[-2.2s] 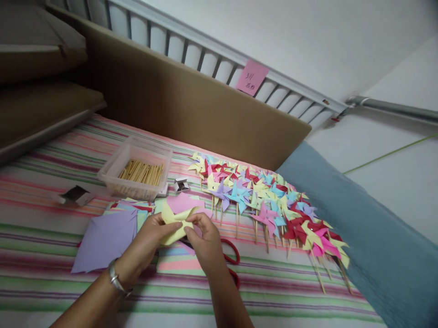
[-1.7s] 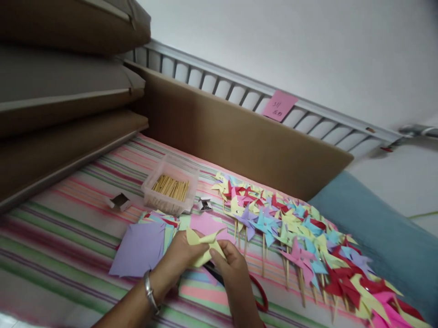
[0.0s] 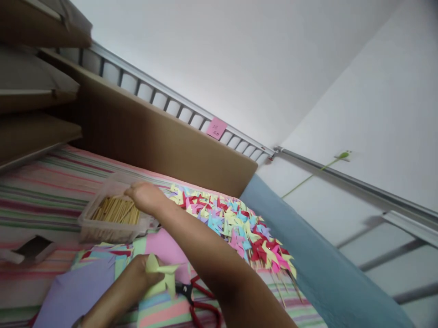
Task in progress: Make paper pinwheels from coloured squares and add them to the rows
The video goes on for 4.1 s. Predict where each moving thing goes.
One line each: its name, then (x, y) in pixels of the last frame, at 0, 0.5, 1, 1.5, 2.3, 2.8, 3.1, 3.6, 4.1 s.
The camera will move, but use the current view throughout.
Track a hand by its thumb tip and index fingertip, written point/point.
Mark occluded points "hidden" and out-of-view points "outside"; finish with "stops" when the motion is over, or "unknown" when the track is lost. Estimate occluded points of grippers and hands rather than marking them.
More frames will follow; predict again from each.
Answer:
yellow paper pinwheel: hidden (168, 274) (178, 278) (174, 276) stops
wooden stick: (129, 194) (190, 256) (182, 264) (180, 266) stops
right hand: (133, 199)/(124, 199) (191, 252)/(184, 253) (183, 267)/(181, 270) (181, 268)/(175, 268) (181, 270)/(177, 268) (184, 271)/(179, 270) (187, 277)/(180, 270) (185, 275)/(178, 271) (184, 273)/(176, 271)

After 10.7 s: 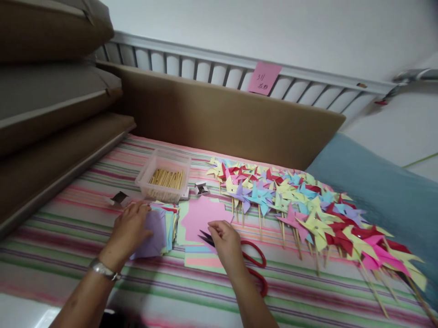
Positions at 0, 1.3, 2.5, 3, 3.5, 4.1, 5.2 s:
purple paper square: (149, 233) (159, 231) (188, 205) (180, 206) (175, 208) (172, 200) (181, 207)
red-handled scissors: (240, 255) (240, 255) (232, 256) (228, 258) (253, 269) (204, 256) (206, 259)
left hand: (147, 228)/(151, 211) (156, 229)/(157, 230) (191, 207)/(189, 202) (186, 206)/(186, 202) (182, 206)/(183, 203) (176, 200)/(177, 197) (183, 207)/(185, 204)
right hand: (211, 226)/(207, 226) (208, 226)/(204, 225) (240, 243)/(236, 236) (250, 276)/(232, 247) (248, 279)/(238, 258) (193, 262)/(195, 258) (191, 262)/(193, 260)

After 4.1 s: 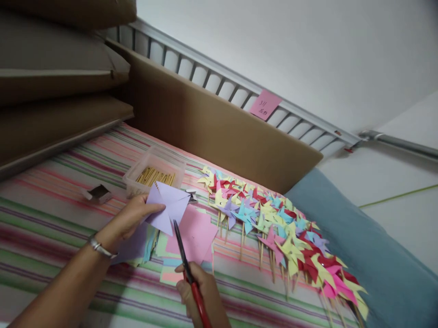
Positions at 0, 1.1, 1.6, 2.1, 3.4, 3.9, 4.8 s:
purple paper square: (166, 208) (173, 216) (173, 215) hidden (175, 211) (175, 214) (171, 211)
red-handled scissors: (190, 275) (189, 279) (189, 279) (213, 268) (203, 268) (192, 276) (200, 276)
left hand: (168, 207)/(169, 202) (173, 215)/(175, 212) (173, 215)/(174, 212) unknown
right hand: (175, 280)/(176, 274) (172, 279)/(173, 276) (172, 279)/(173, 277) (199, 267)/(200, 259) (188, 270)/(189, 255) (178, 282)/(177, 274) (188, 276)/(188, 270)

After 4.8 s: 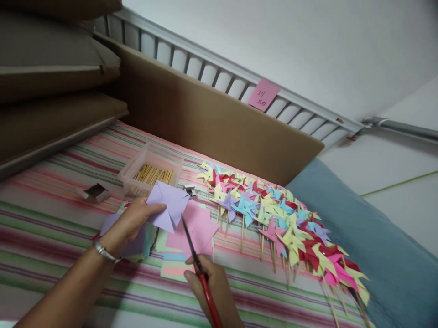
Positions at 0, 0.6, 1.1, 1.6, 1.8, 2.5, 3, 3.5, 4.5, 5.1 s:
purple paper square: (167, 206) (194, 258) (191, 229) (173, 211) (172, 211) (173, 212) (169, 207) (186, 251) (175, 214) (168, 218)
red-handled scissors: (199, 269) (224, 255) (218, 252) (195, 270) (194, 271) (193, 270) (193, 269) (225, 261) (205, 261) (193, 275)
left hand: (170, 207)/(171, 203) (195, 250)/(197, 252) (194, 228)/(195, 226) (174, 212)/(174, 207) (173, 211)/(174, 207) (175, 212)/(176, 209) (171, 208)/(171, 204) (186, 249)/(190, 248) (180, 213)/(182, 205) (171, 217)/(175, 206)
right hand: (187, 269)/(187, 263) (209, 256)/(213, 241) (204, 249)/(208, 239) (181, 274)/(180, 267) (180, 276)/(179, 271) (177, 274)/(178, 271) (183, 275)/(181, 274) (210, 258)/(213, 239) (191, 261)/(191, 248) (180, 285)/(178, 274)

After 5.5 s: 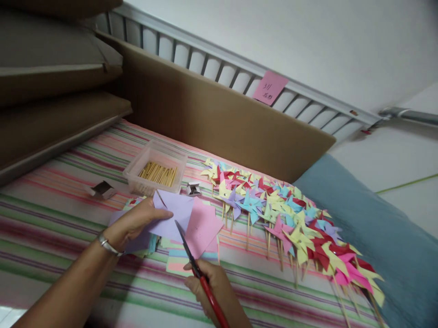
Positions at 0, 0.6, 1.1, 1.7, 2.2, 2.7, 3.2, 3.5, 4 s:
purple paper square: (172, 215) (172, 214) (189, 247) (212, 240) (202, 236) (175, 202) (175, 206) stops
red-handled scissors: (197, 272) (198, 273) (235, 258) (243, 246) (233, 247) (207, 259) (199, 265) stops
left hand: (174, 215)/(179, 202) (174, 213)/(178, 202) (190, 246)/(195, 240) (203, 230)/(200, 232) (207, 236)/(209, 231) (178, 204)/(179, 198) (179, 209)/(180, 202) stops
right hand: (185, 280)/(182, 272) (185, 280)/(185, 276) (220, 256)/(222, 239) (230, 243)/(234, 235) (221, 240)/(227, 232) (192, 259)/(193, 246) (185, 271)/(184, 263) stops

